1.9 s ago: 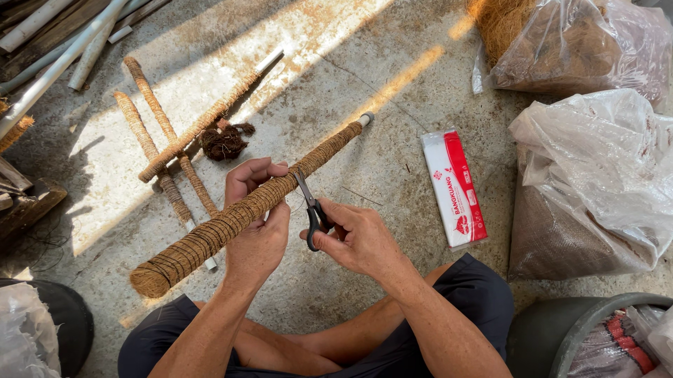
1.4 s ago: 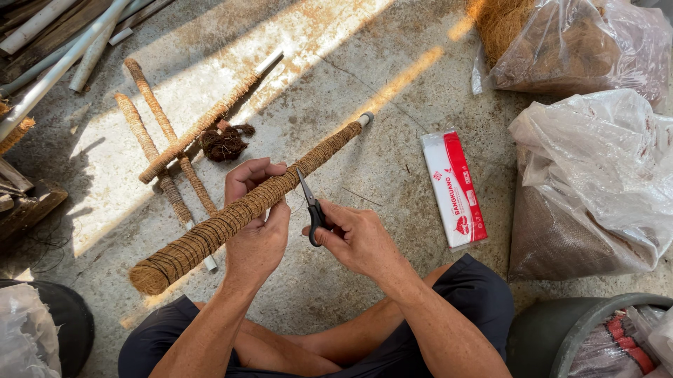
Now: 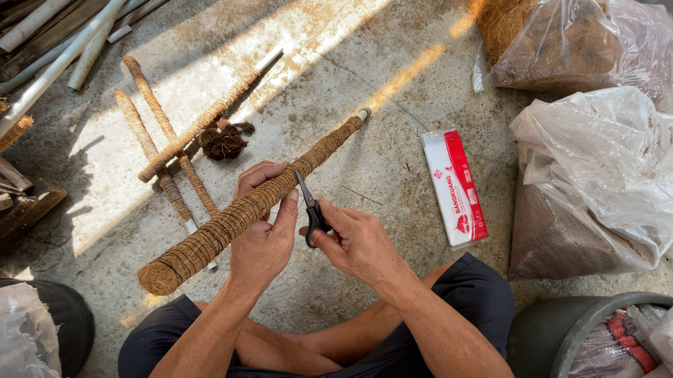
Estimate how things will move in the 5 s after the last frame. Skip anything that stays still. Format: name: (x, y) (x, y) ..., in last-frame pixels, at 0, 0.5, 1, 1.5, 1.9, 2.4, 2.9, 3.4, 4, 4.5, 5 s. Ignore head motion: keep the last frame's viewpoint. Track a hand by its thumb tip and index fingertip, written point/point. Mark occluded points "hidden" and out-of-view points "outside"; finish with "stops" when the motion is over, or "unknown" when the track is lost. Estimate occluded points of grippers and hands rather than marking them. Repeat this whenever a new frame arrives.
left hand: (295, 194)/(285, 170) (295, 194)/(286, 168) (292, 197)/(275, 165) (289, 197)/(270, 163) (292, 198)/(280, 167) (288, 196)/(278, 165) (295, 204)/(293, 171) (297, 201)/(293, 171) (298, 199)/(293, 172) (300, 200)/(293, 174) (295, 198)/(286, 168)
right hand: (314, 235)/(317, 201) (312, 234)/(315, 201) (310, 238)/(312, 203) (316, 239)/(314, 204) (315, 244)/(317, 201) (314, 247)/(316, 201) (315, 252)/(315, 204) (313, 243)/(314, 205) (317, 238)/(317, 201) (313, 241)/(315, 203) (312, 252)/(314, 205)

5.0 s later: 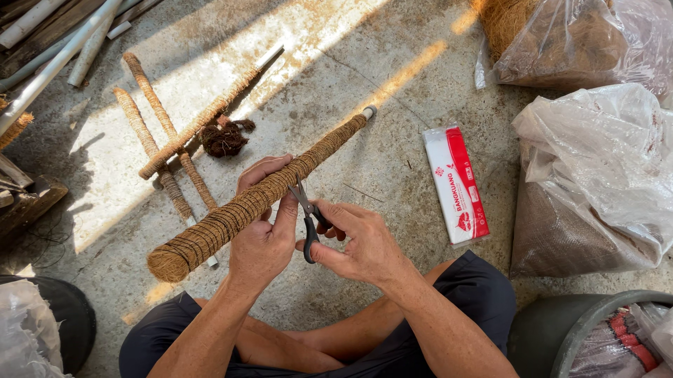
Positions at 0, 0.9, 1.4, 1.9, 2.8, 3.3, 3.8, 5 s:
black-handled scissors: (308, 210) (318, 200) (311, 206) (311, 206) (318, 202) (317, 200) (322, 193) (312, 209)
left hand: (297, 196)/(288, 165) (297, 195)/(292, 167) (295, 194)/(288, 164) (293, 195)/(277, 161) (288, 196)/(271, 163) (288, 196)/(270, 162) (287, 196)/(268, 162) (289, 198)/(276, 164)
right hand: (314, 249)/(315, 202) (317, 232)/(318, 196) (313, 239)/(316, 201) (314, 236)/(315, 203) (320, 231)/(314, 202) (312, 238)/(317, 204) (315, 227)/(321, 198) (311, 248)/(316, 200)

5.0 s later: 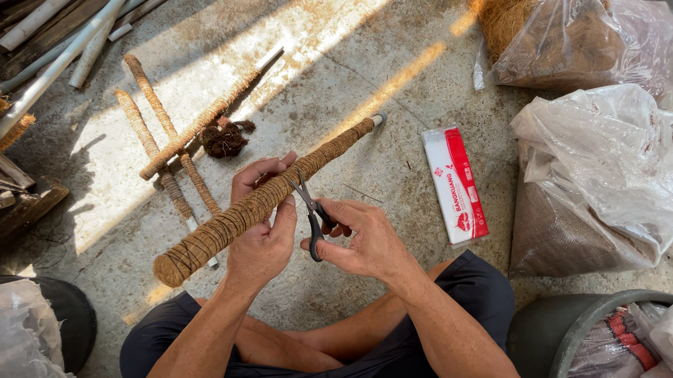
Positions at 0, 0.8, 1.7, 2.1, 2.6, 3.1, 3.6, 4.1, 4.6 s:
right hand: (312, 247)/(316, 200) (320, 239)/(323, 198) (324, 244)/(319, 202) (323, 241)/(321, 198) (318, 254)/(318, 205) (321, 244)/(320, 207) (322, 244)/(320, 206) (323, 236)/(321, 201) (316, 245)/(315, 198)

